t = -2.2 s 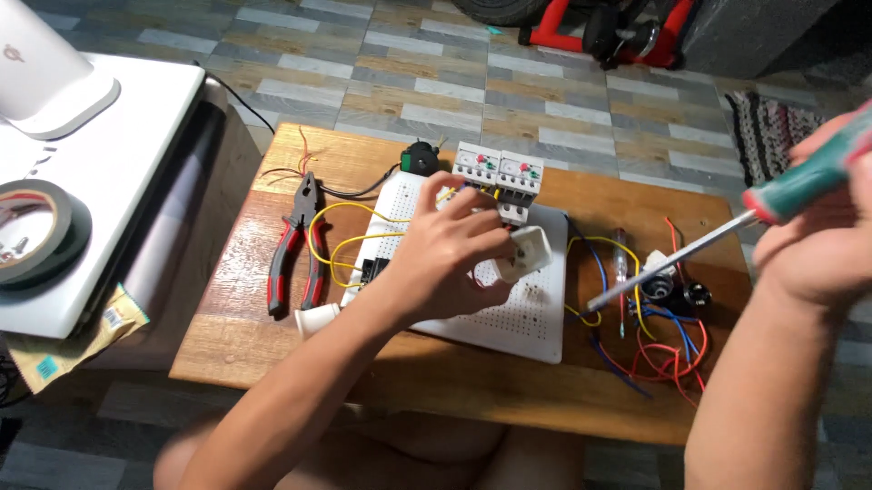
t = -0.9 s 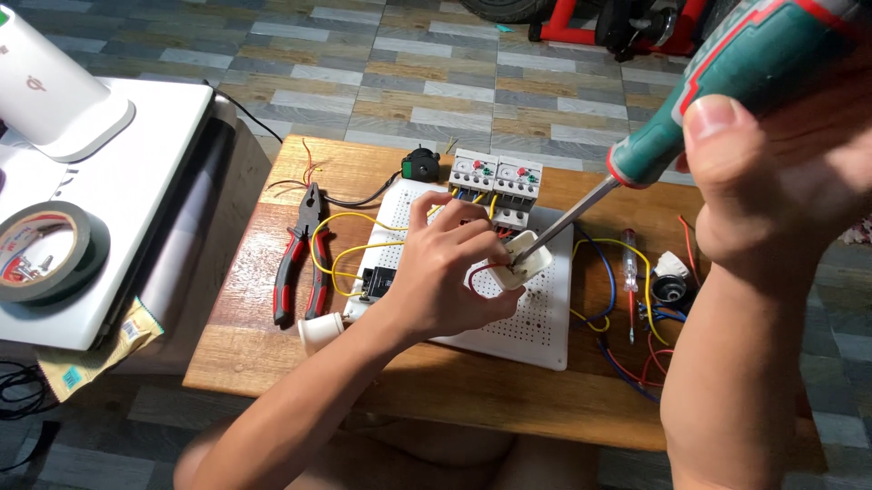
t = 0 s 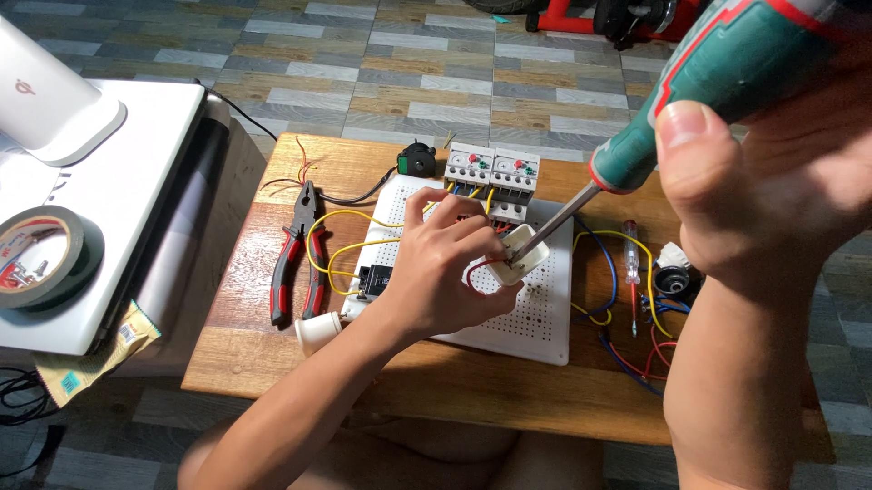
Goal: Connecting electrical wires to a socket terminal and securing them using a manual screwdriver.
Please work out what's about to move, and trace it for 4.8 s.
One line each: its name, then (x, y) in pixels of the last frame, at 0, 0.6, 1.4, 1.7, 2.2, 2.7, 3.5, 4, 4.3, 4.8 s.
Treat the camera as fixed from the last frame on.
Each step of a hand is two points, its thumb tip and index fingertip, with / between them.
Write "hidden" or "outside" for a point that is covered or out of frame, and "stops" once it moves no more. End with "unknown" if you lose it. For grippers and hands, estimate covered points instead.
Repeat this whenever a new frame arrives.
left hand: (512, 279)/(498, 265) (511, 271)/(499, 261) (511, 273)/(505, 263) (509, 273)/(501, 260) (505, 269)/(497, 262) (509, 270)/(506, 250) (507, 269)/(508, 246) (506, 268)/(502, 255) (509, 270)/(507, 250) (508, 269)/(507, 249)
right hand: (696, 121)/(782, 32) (650, 97)/(728, 51) (692, 72)/(732, 49) (732, 60)/(735, 45) (762, 31)/(744, 22) (802, 36)/outside (801, 38)/(770, 4) (725, 51)/(726, 36) (799, 36)/(764, 8) (797, 63)/(756, 16)

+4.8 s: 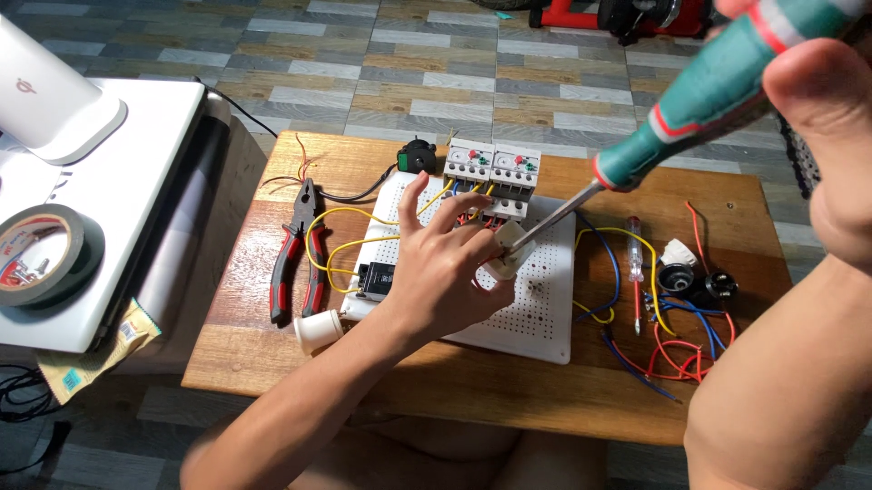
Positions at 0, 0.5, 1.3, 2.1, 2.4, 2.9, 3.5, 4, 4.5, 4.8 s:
green and red screwdriver: (617, 167) (611, 166) (614, 164) (614, 167) (605, 163) (595, 157) (610, 153) (623, 158) (635, 147) (811, 174)
white plastic socket: (508, 250) (504, 246) (503, 244) (504, 243) (501, 242) (501, 241) (500, 240) (504, 242) (513, 245) (522, 236)
right hand: (795, 50)/(753, 3) (739, 67)/(722, 59) (817, 52)/(767, 15) (741, 72)/(707, 64) (800, 37)/(754, 9) (795, 37)/(762, 8) (763, 55)/(728, 40) (787, 24)/(748, 6) (829, 21)/outside (817, 37)/(809, 0)

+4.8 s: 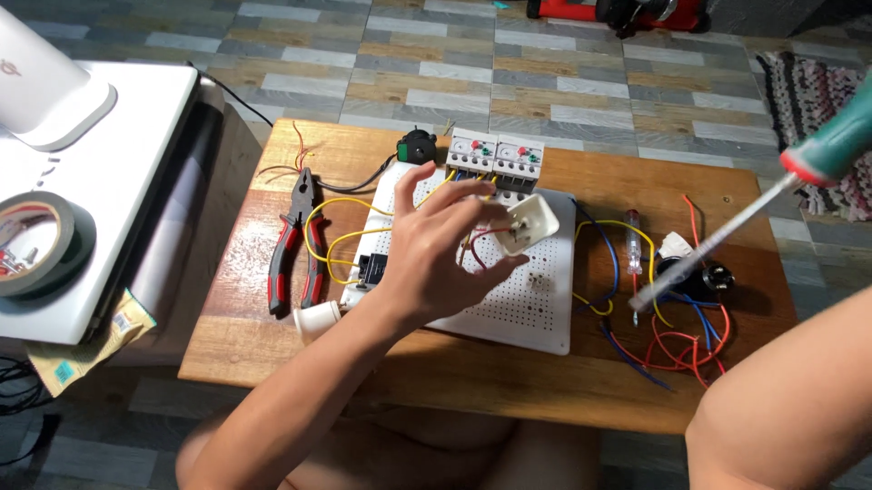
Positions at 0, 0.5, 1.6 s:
green and red screwdriver: (807, 166) (619, 239) (574, 272)
left hand: (515, 253)/(505, 219) (505, 263)/(493, 207) (518, 279)/(504, 211)
right hand: (816, 30)/outside (637, 149)/(648, 125) (534, 267)/(523, 188)

